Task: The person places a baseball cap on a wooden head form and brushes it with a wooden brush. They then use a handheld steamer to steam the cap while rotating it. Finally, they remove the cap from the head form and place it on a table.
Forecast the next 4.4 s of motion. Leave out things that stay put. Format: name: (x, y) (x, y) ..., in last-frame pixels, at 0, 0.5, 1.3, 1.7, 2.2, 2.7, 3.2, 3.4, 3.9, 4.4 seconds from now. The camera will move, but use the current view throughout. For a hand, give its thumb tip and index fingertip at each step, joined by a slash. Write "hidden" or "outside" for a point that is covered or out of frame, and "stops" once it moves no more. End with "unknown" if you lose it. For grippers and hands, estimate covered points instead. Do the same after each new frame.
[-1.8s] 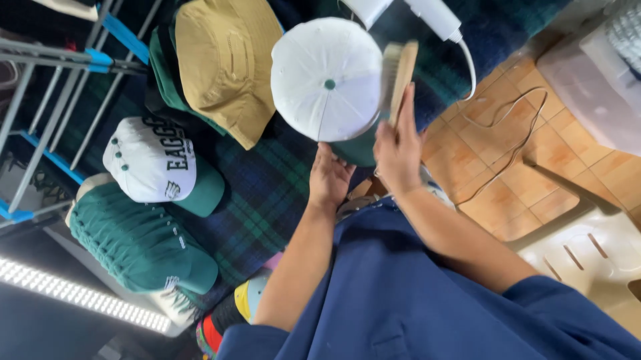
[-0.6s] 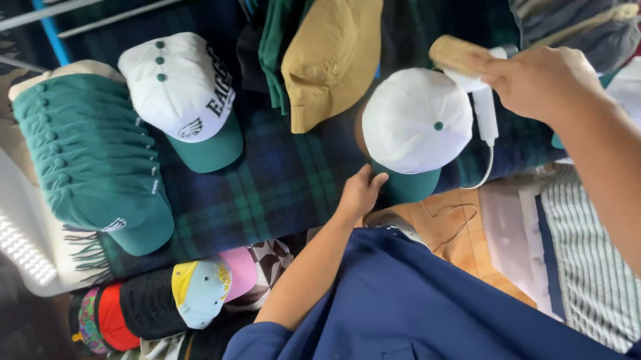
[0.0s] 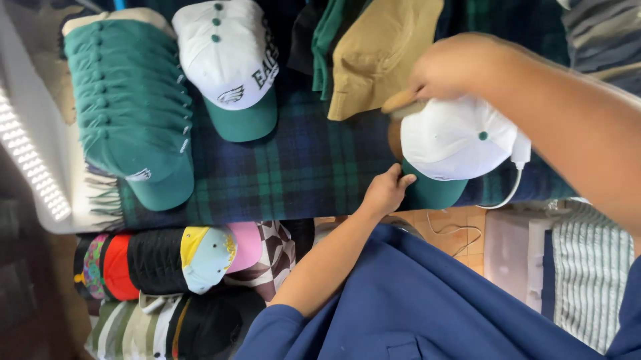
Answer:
wooden brush: (403, 102) (530, 94) (560, 165) (584, 161) outside stops
white handheld steamer: (521, 148) (521, 148) (521, 148) (521, 148) (565, 94) (526, 99) (580, 113) (622, 101) (613, 102) (580, 89)
white baseball cap with green brim: (456, 143) (453, 140) (435, 140) (427, 140) (411, 145) (407, 150) (485, 140) (490, 139) (484, 147) (485, 148)
left hand: (412, 175)/(398, 182) (410, 179)/(397, 186) (405, 181)/(401, 185) (397, 181)/(396, 182) (388, 187)/(392, 187) (386, 194)/(391, 194) (452, 131)/(436, 110) (508, 82)/(478, 76) (491, 85)/(479, 89) (483, 89)/(475, 90)
right hand: (422, 94)/(421, 103) (540, 121)/(535, 104) (506, 184)/(505, 172) (532, 181)/(556, 170) (523, 161)/(547, 137) (502, 152)/(508, 136) (543, 178)/(546, 149) (564, 170)/(568, 144) (563, 165)/(584, 122) (549, 134)/(554, 107)

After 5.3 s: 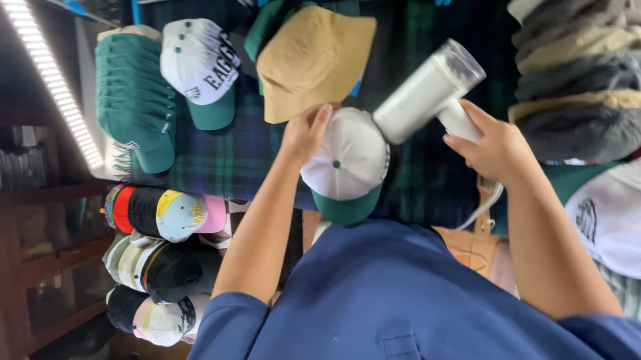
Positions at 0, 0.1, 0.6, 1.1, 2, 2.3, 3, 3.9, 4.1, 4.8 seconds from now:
white handheld steamer: (431, 93) (428, 102) (430, 97) (430, 105) (377, 122) (363, 112) (441, 103) (438, 132) (441, 160) (447, 178)
left hand: (327, 106)/(338, 107) (326, 103)/(340, 109) (326, 103)/(337, 108) (334, 110)/(341, 108) (316, 110)/(341, 108) (306, 108)/(332, 106) (313, 124)/(321, 114) (331, 116)/(335, 107) stops
right hand: (451, 140)/(461, 103) (454, 147)/(454, 110) (442, 143)/(448, 104) (415, 166)/(443, 130) (367, 174)/(385, 132) (368, 160)/(374, 113) (445, 166)/(471, 120) (444, 167)/(448, 153) (446, 194)/(450, 182) (431, 217)/(446, 200)

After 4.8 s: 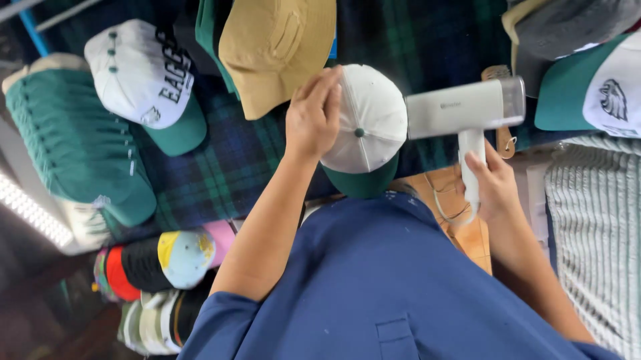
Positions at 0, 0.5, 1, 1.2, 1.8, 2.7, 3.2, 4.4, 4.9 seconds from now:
white handheld steamer: (466, 110) (474, 139) (450, 153) (454, 120) (463, 155) (435, 195) (411, 190) (420, 197) (376, 208)
left hand: (336, 86)/(342, 69) (346, 96)/(355, 73) (345, 96)/(353, 74) (345, 95)/(355, 73) (344, 95)/(354, 74) (344, 95)/(356, 74) (345, 96)/(355, 75) (343, 96)/(353, 76) (342, 96)/(350, 75)
right hand: (468, 155)/(474, 133) (449, 191)/(475, 162) (427, 206)/(446, 191) (429, 183)/(479, 156) (438, 196)/(447, 179) (404, 242)/(428, 214) (386, 241)/(406, 216) (389, 233)/(398, 230) (364, 251)/(370, 238)

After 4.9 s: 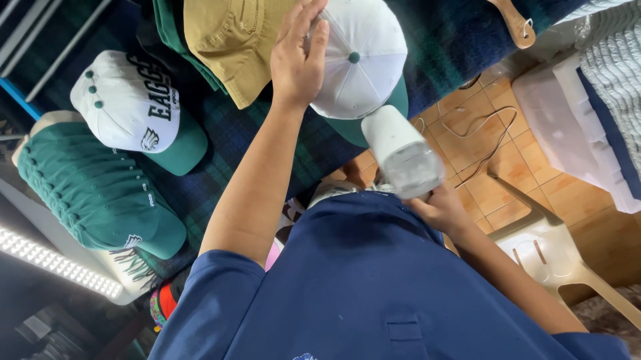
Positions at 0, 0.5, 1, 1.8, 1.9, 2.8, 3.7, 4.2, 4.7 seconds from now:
white handheld steamer: (403, 152) (323, 164) (347, 167) (436, 122) (441, 112) (442, 89) (359, 161) (395, 160) (355, 161)
white baseball cap with green brim: (358, 65) (360, 70) (359, 66) (367, 50) (371, 46) (371, 48) (365, 65) (360, 62) (360, 63)
left hand: (322, 24)/outside (322, 24)/(324, 8) (320, 30)/(314, 8) (316, 24)/(299, 14) (310, 28)/(294, 21) (304, 37)/(292, 34) (319, 41)/(297, 29) stops
right hand: (406, 200)/(408, 186) (342, 203)/(340, 175) (374, 201)/(368, 172) (472, 136)/(470, 121) (473, 127)/(455, 108) (477, 100)/(456, 85) (391, 180)/(378, 153) (437, 170)/(418, 154) (395, 159)/(378, 152)

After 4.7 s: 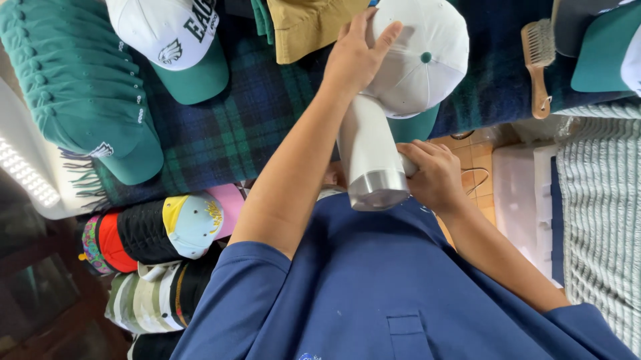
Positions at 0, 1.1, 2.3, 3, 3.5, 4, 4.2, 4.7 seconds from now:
white handheld steamer: (371, 153) (531, 78) (367, 82) (357, 70) (310, 6) outside outside (313, 7)
white baseball cap with green brim: (417, 64) (425, 60) (436, 44) (413, 60) (391, 63) stops
left hand: (395, 27)/(373, 8) (400, 17)/(373, 7) (408, 109)/(406, 121) (375, 108)/(352, 119) (312, 38)/(299, 44) outside/(302, 6) outside (306, 13)/(296, 27)
right hand: (407, 164)/(396, 152) (514, 120)/(518, 113) (448, 106)/(438, 69) (434, 12)/outside (434, 12)/outside (436, 15)/outside (438, 13)/outside (437, 12)/outside

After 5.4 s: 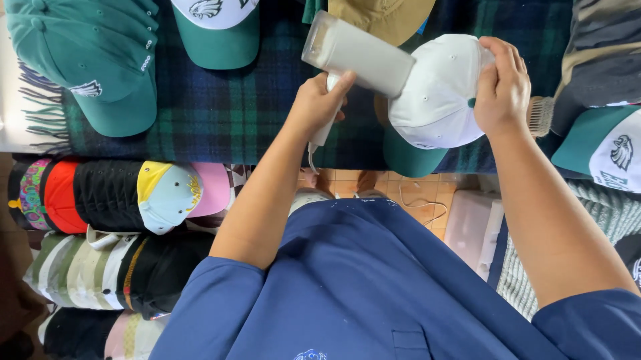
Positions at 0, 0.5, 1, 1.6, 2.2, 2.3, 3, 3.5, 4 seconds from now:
white handheld steamer: (358, 57) (362, 85) (353, 104) (369, 147) (391, 173) (386, 169) (425, 145) (450, 84) (477, 47)
white baseball cap with green brim: (436, 100) (440, 100) (445, 105) (451, 107) (447, 110) (449, 111) (465, 115) (463, 121) (446, 111)
left hand: (352, 73)/(344, 90) (352, 107)/(350, 116) (360, 124)/(353, 137) (380, 164)/(375, 170) (403, 187)/(407, 191) (398, 182)/(402, 186) (460, 171)/(412, 170) (466, 111)/(419, 111) (485, 30)/(445, 38)
right hand: (493, 67)/(484, 41) (494, 67)/(484, 42) (486, 71)/(477, 56) (455, 83)/(459, 50) (452, 87)/(458, 49) (450, 87)/(459, 50) (482, 84)/(464, 61) (497, 85)/(490, 49) (482, 74)/(498, 39)

